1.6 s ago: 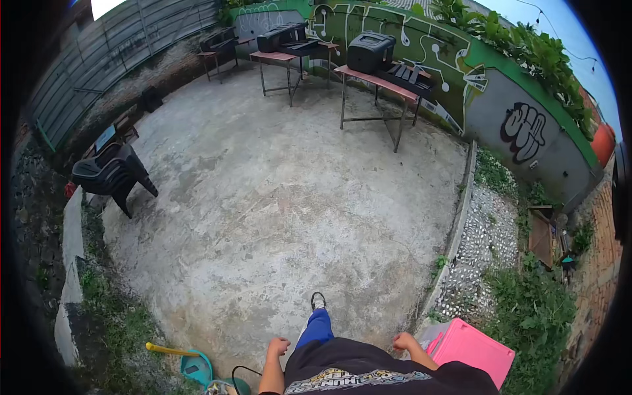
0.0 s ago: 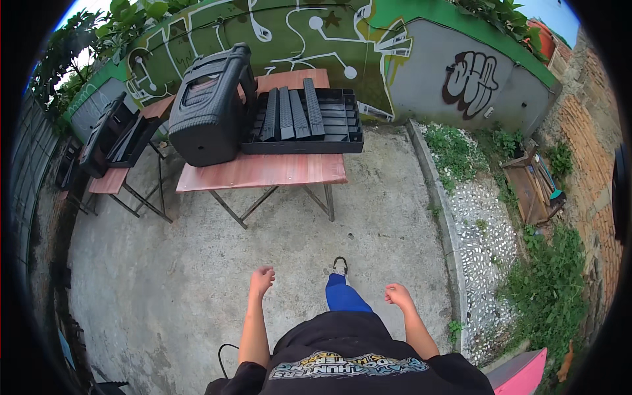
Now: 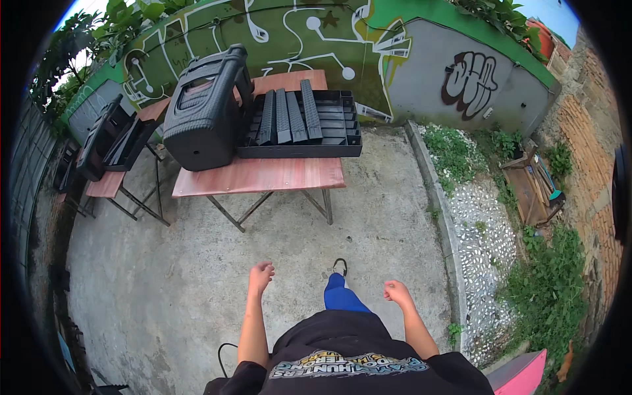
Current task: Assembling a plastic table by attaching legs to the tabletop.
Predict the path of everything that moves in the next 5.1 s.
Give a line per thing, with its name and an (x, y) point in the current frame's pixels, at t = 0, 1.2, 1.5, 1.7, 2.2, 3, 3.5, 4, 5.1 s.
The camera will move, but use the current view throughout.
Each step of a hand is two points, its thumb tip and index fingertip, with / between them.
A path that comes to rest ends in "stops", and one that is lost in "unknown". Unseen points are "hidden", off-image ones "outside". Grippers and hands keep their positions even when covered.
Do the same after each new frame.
black woven plastic table leg: (310, 110) (313, 110) (318, 87) (330, 71) (339, 63) (332, 108) (343, 111) (375, 120) (381, 122)
left hand: (271, 268)/(272, 265) (295, 139)/(297, 138) (304, 121)/(303, 122) (332, 101)/(325, 104) (352, 98)/(338, 96) (362, 139)/(345, 142) (363, 140)/(349, 145) (369, 157)/(360, 168) (366, 141)/(361, 148)
right hand: (385, 288)/(383, 284) (310, 123)/(319, 122) (327, 97)/(320, 100) (340, 83)/(328, 83) (350, 73)/(337, 72) (358, 106)/(328, 108) (360, 106)/(337, 108) (372, 103)/(354, 99) (371, 122)/(357, 122)

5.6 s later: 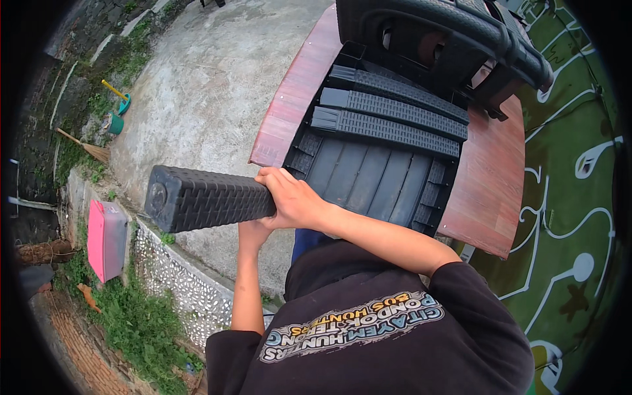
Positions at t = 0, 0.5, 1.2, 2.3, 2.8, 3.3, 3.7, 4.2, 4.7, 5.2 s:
black woven plastic table leg: (219, 199) (236, 192) stops
black woven plastic table leg: (386, 131) (385, 133) (383, 149) (471, 301) (499, 280) (516, 240) (531, 101) outside outside outside
left hand: (280, 212)/(268, 195) (282, 209)/(271, 193) (303, 240)/(295, 224) (397, 246)/(410, 235) (383, 253)/(394, 248) (390, 224)/(403, 216) (395, 134)/(381, 112) (355, 50)/(335, 35) (351, 53)/(333, 43) (353, 53)/(331, 41)
right hand: (266, 218)/(262, 181) (370, 135)/(376, 108) (394, 155)/(384, 134) (480, 329)/(498, 287) (527, 327)/(566, 320) (575, 280)/(587, 229) (572, 102)/(567, 76) outside outside outside

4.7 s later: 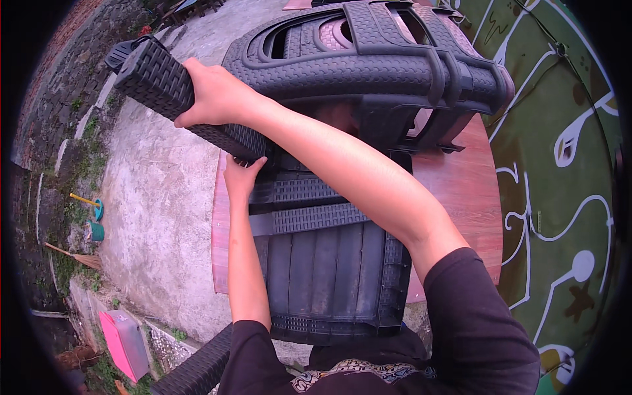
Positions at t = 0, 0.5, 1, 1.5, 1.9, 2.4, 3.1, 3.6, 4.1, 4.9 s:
black woven plastic table leg: (197, 109) (212, 97) (215, 103) (223, 108) (227, 102) (235, 120) stops
black woven plastic table leg: (314, 217) (314, 217) (314, 217) (314, 217) (314, 217) (331, 217) (424, 299) (454, 373) (464, 389) (438, 388)
left hand: (264, 157)/(244, 148) (267, 155)/(241, 146) (269, 157)/(245, 147) (268, 150)/(248, 146) (271, 154)/(245, 150) (251, 219)/(240, 213) (330, 301)/(322, 267) (376, 299)/(381, 292) (384, 311)/(393, 313) (377, 343)/(384, 319)
right hand: (178, 127)/(186, 77) (194, 107)/(204, 57) (194, 112)/(207, 62) (209, 121)/(222, 74) (216, 125)/(229, 77) (353, 228)/(344, 203) (460, 307)/(451, 275) (482, 366)/(458, 360) unknown

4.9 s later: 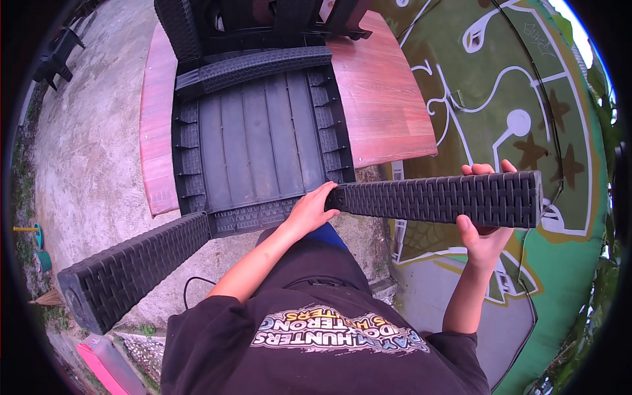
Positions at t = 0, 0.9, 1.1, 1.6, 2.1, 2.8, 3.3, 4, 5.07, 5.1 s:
black woven plastic table leg: (434, 198) (428, 206) (424, 198) (414, 198) (420, 192) stops
black woven plastic table leg: (253, 67) (253, 67) (253, 67) (253, 67) (254, 62) (311, 7) outside outside outside outside
left hand: (338, 213)/(334, 183) (334, 217)/(332, 182) (327, 220)/(327, 184) (328, 215)/(327, 181) (245, 79)/(246, 53) (315, 60)/(283, 34) (486, 30)/outside (409, 7)/outside (277, 227)/(261, 243) (277, 228)/(261, 242)
right hand: (460, 220)/(505, 160) (435, 227)/(488, 166) (440, 214)/(483, 161) (416, 215)/(460, 162) (468, 198)/(447, 160) (427, 111)/(413, 76) (461, 45)/outside outside (326, 4)/outside (327, 4)/outside

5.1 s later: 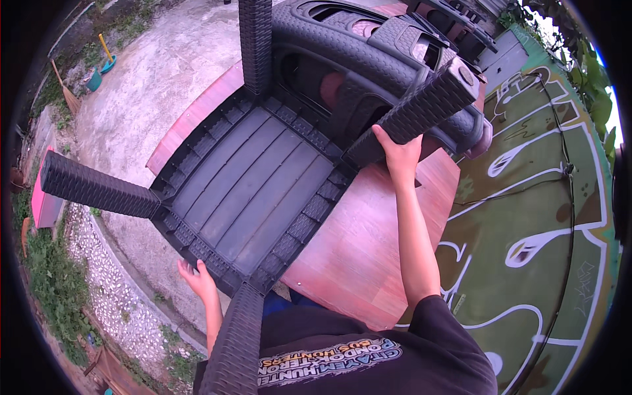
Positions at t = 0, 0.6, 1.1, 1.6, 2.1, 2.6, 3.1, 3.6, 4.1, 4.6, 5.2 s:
black plastic tabletop: (253, 191) (255, 189) (251, 185) (251, 189) (254, 190) (254, 192) (235, 197) (207, 166) (197, 123) (206, 97) (214, 75)
black woven plastic table leg: (103, 191) (105, 189) (105, 186) (102, 173) (99, 192) (108, 194) (107, 173) (129, 118) (166, 78) (201, 54) (210, 49)
black woven plastic table leg: (256, 44) (260, 48) (261, 32) (267, 36) (261, 33) (252, 39) (229, 56) (220, 69) (236, 77) (266, 71) (263, 60)
black woven plastic table leg: (237, 341) (235, 344) (236, 346) (243, 351) (245, 353) (206, 350) (140, 319) (97, 155) (156, 53) (184, 58) hidden
black woven plastic table leg: (410, 115) (402, 124) (401, 129) (402, 126) (403, 132) (411, 158) (339, 127) (261, 60) (265, 49) (260, 77) hidden
left hand: (199, 260)/(183, 256) (209, 267)/(202, 255) (207, 263)/(206, 254) (204, 269)/(201, 259) (206, 269)/(204, 263) (196, 254)/(198, 255) (178, 245)/(186, 237) (141, 198)/(146, 195) (158, 98)/(164, 103) (172, 79)/(170, 89) (185, 61)/(184, 70)
right hand: (376, 128)/(402, 117) (372, 139)/(401, 123) (350, 161)/(363, 155) (348, 167)/(364, 156) (348, 169)/(358, 152) (357, 191)/(375, 169) (338, 175)/(358, 156) (291, 133)/(310, 124) (276, 113)/(291, 118) (267, 107)/(272, 116) (275, 71)/(279, 86)

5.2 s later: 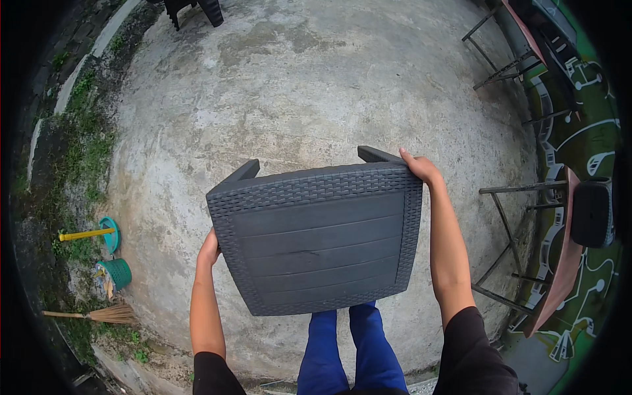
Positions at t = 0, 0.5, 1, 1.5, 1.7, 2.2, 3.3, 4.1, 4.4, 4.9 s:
black plastic tabletop: (320, 244) (315, 186) (308, 185) (324, 192) (324, 192) (324, 192) hidden hidden hidden hidden
black woven plastic table leg: (378, 155) hidden hidden hidden hidden (418, 162) hidden hidden hidden hidden
black woven plastic table leg: hidden hidden hidden hidden hidden (559, 67) (559, 67) (559, 69) (565, 65) (581, 62)
left hand: (222, 225)/(232, 233) (229, 209)/(235, 208) (219, 200)/(222, 205) (274, 233)/(256, 220) (358, 262)/(347, 244) (457, 222)/(446, 206) (515, 71)/(510, 71) (541, 48)/(541, 49) (545, 47)/(543, 47) (569, 64)/(563, 59)
right hand: (398, 152)/(406, 166) (397, 189)/(397, 187) (388, 205)/(391, 209) (376, 273)/(386, 262) (397, 291)/(403, 278) (492, 285)/(489, 282) (551, 120)/(545, 122) (554, 65)/(550, 73) (563, 69)/(557, 66) (580, 67)/(574, 64)

